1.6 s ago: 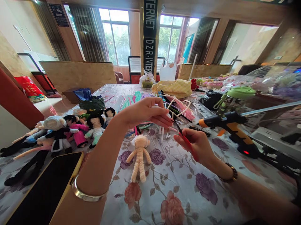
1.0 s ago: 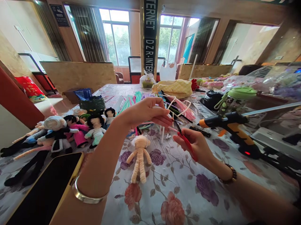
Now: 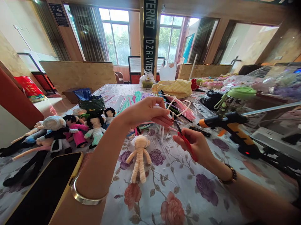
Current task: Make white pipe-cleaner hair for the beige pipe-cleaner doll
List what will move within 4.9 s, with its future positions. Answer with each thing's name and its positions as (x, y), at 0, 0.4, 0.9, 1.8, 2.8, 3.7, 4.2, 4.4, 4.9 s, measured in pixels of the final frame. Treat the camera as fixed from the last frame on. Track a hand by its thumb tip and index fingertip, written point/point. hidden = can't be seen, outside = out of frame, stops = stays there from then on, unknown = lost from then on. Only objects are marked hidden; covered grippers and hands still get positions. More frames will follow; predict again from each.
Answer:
white pipe cleaner: (170, 117) (170, 117) (170, 117) (172, 116) (168, 112) (164, 128) stops
left hand: (172, 112)/(165, 112) (173, 113)/(165, 112) (173, 112)/(164, 111) (174, 112)/(167, 112) (172, 108)/(165, 110) (168, 125)/(160, 130) stops
right hand: (172, 137)/(186, 144) (172, 137)/(189, 144) (172, 137)/(187, 143) (174, 135)/(190, 143) (175, 132)/(186, 141) (171, 141)/(178, 147) (171, 142)/(179, 147) (171, 142)/(180, 147) (171, 142)/(183, 148)

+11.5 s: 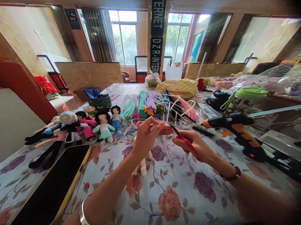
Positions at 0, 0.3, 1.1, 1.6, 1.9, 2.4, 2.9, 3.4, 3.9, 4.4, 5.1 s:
red-handled scissors: (185, 141) (185, 141) (185, 141) (185, 140) (186, 141) (185, 141) (188, 131) (188, 131) (187, 137) (184, 137) (178, 137)
white pipe cleaner: (166, 124) (166, 125) (166, 124) (166, 125) (166, 125) (166, 125) (166, 132) (168, 131) (170, 133) (163, 130) (155, 124)
left hand: (167, 122)/(159, 128) (167, 122)/(160, 128) (168, 122)/(160, 128) (167, 122)/(158, 127) (167, 122)/(159, 127) (168, 122)/(159, 127) (172, 131)/(171, 133) (174, 136)/(169, 118) (175, 134)/(174, 137) (161, 122)/(163, 126) (162, 124)/(162, 127)
right hand: (170, 141)/(183, 146) (170, 142)/(182, 145) (171, 141)/(182, 146) (172, 140)/(182, 146) (172, 141)/(184, 146) (170, 142)/(184, 146) (179, 127)/(176, 137) (176, 133)/(177, 135) (174, 138)/(178, 136) (174, 135)/(179, 145) (170, 140)/(171, 141)

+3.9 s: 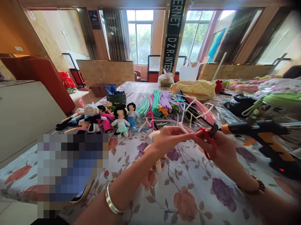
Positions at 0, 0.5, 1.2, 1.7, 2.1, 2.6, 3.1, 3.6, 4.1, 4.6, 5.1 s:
red-handled scissors: (208, 139) (204, 139) (197, 138) (199, 142) (200, 144) (200, 145) (199, 145) (199, 146) (199, 145) (199, 146) (196, 145)
white pipe cleaner: (189, 133) (182, 129) (176, 122) stops
left hand: (196, 134)/(193, 137) (182, 120)/(183, 125) (184, 122)/(182, 125) (182, 121)/(178, 125) (184, 122)/(181, 125) (185, 123)/(179, 127) stops
right hand: (193, 138)/(197, 137) (194, 136)/(197, 146) (188, 140)/(187, 141) (187, 142)/(195, 150) (187, 141)/(196, 149) (185, 144)/(196, 150) (184, 144)/(198, 150) (184, 144)/(198, 149) (184, 143)/(200, 149) (183, 143)/(201, 149) (183, 142)/(198, 148)

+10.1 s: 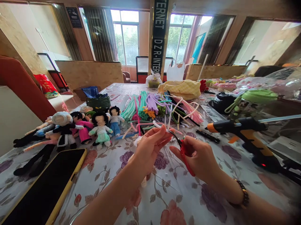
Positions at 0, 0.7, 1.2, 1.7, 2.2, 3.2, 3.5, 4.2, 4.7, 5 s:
red-handled scissors: (183, 151) (183, 150) (187, 149) (184, 146) (185, 145) (185, 145) (185, 145) (185, 145) (184, 143) (183, 143)
right hand: (170, 148)/(189, 153) (169, 148)/(190, 154) (173, 144)/(189, 151) (173, 145)/(187, 149) (175, 143)/(189, 147) (175, 143)/(189, 146) (176, 142)/(189, 147) (176, 143)/(188, 147) (175, 143)/(185, 144) (174, 142)/(186, 145)

